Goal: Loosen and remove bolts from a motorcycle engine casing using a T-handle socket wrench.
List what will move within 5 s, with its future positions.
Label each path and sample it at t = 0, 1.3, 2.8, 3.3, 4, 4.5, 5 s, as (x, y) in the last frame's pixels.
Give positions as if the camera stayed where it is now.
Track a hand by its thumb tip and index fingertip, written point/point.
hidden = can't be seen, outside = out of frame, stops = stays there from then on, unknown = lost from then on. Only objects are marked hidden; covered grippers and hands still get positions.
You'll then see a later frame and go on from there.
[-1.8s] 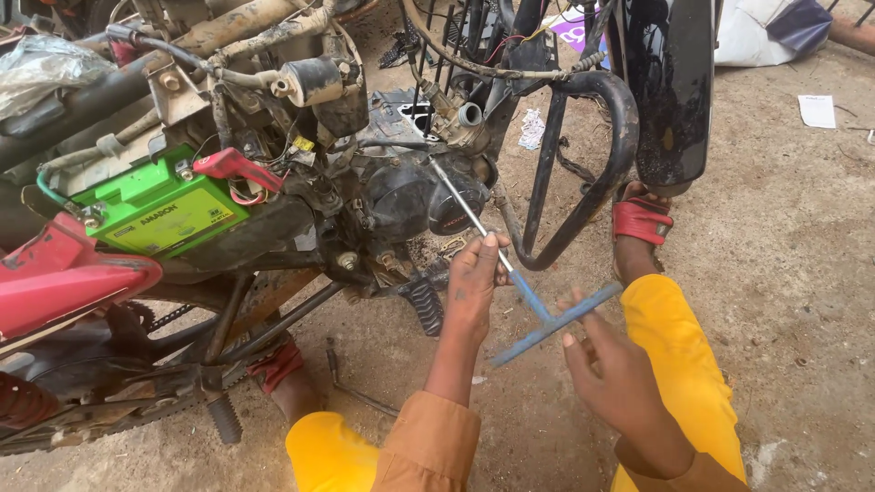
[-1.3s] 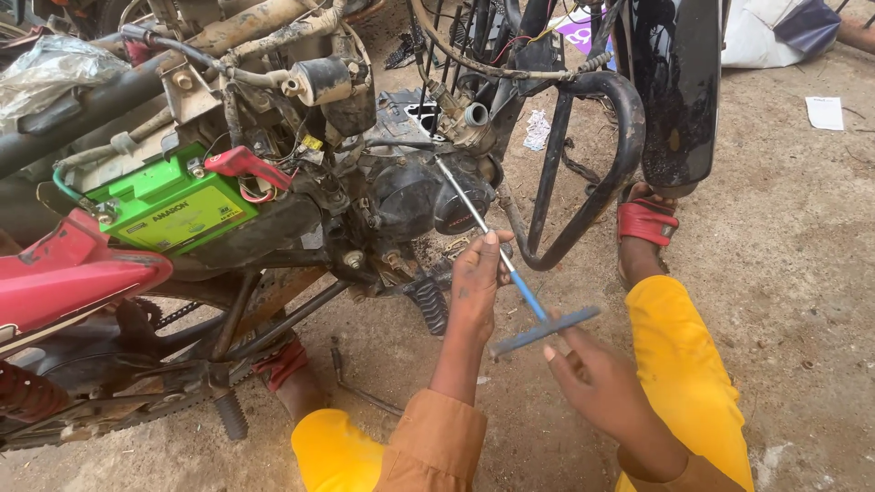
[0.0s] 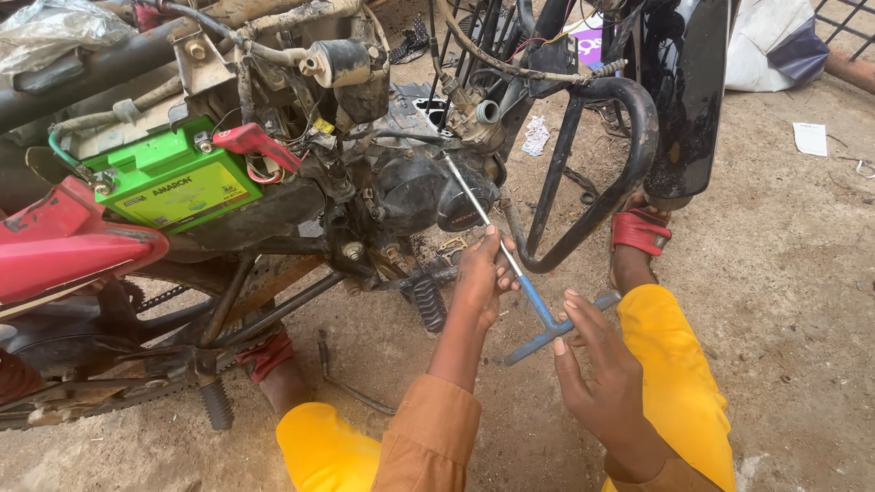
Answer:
left hand: (489, 225)/(512, 248) (504, 234)/(533, 262) (509, 231)/(531, 258) (511, 233)/(525, 255) (499, 226)/(511, 247) (498, 222)/(515, 241) (498, 223)/(511, 236)
right hand: (560, 341)/(568, 303) (580, 352)/(588, 301) (567, 331)/(594, 291) (539, 372)/(531, 330) (554, 367)/(550, 326) (541, 385)/(532, 327) (545, 377)/(541, 322)

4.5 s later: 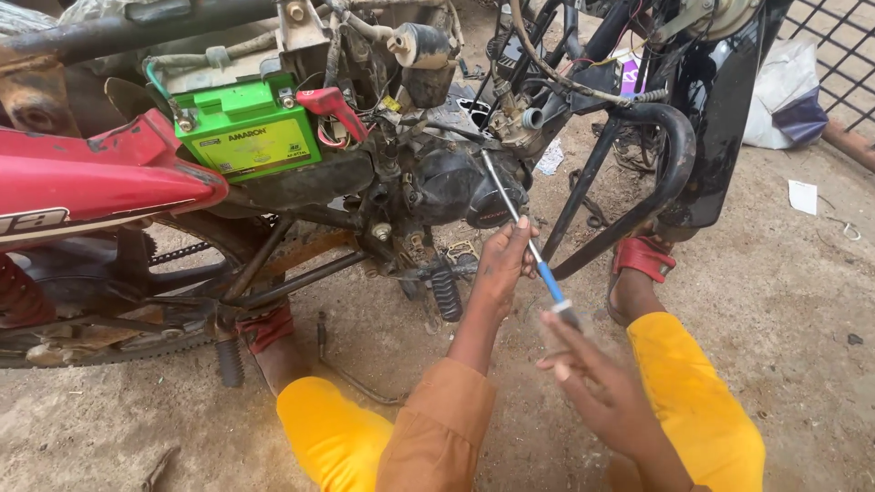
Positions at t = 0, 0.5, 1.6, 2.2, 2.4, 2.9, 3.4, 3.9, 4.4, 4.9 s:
blue T-handle socket wrench: (540, 262) (537, 262) (540, 264) (540, 264) (540, 267) (556, 253) (550, 256) (539, 250) (561, 250) (563, 252)
left hand: (526, 219)/(538, 240) (525, 220)/(534, 234) (524, 209)/(533, 227) (522, 209)/(531, 227) (525, 210)/(534, 229) (533, 215)/(558, 234) (530, 223)/(552, 253) (458, 260)/(513, 246) (438, 258)/(499, 243) (441, 252)/(501, 247)
right hand: (557, 371)/(553, 316) (563, 362)/(561, 313) (551, 373)/(543, 334) (573, 350)/(565, 304) (585, 339)/(596, 292) (594, 299)/(548, 306) (573, 336)/(574, 292) (546, 291)/(548, 255) (546, 286)/(576, 301) (549, 284)/(578, 308)

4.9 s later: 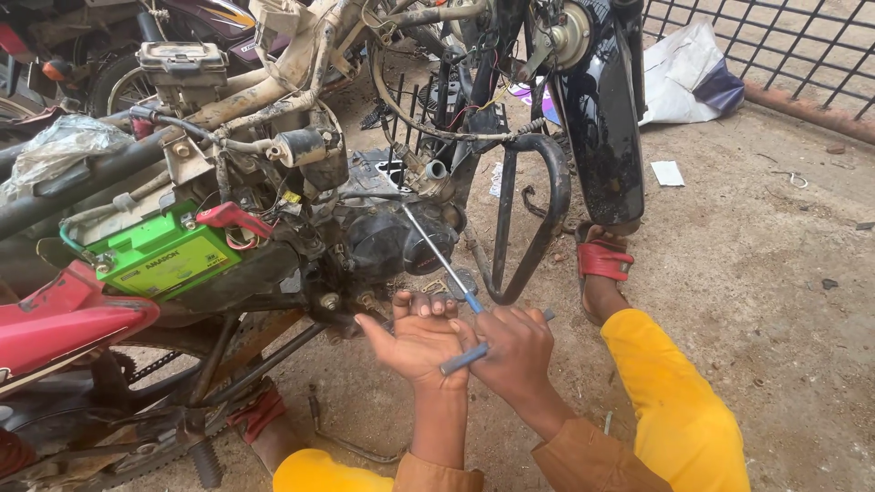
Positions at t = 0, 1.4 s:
left hand: (352, 319)/(406, 300) (387, 355)/(410, 366)
right hand: (457, 325)/(488, 342) (414, 189)/(451, 154)

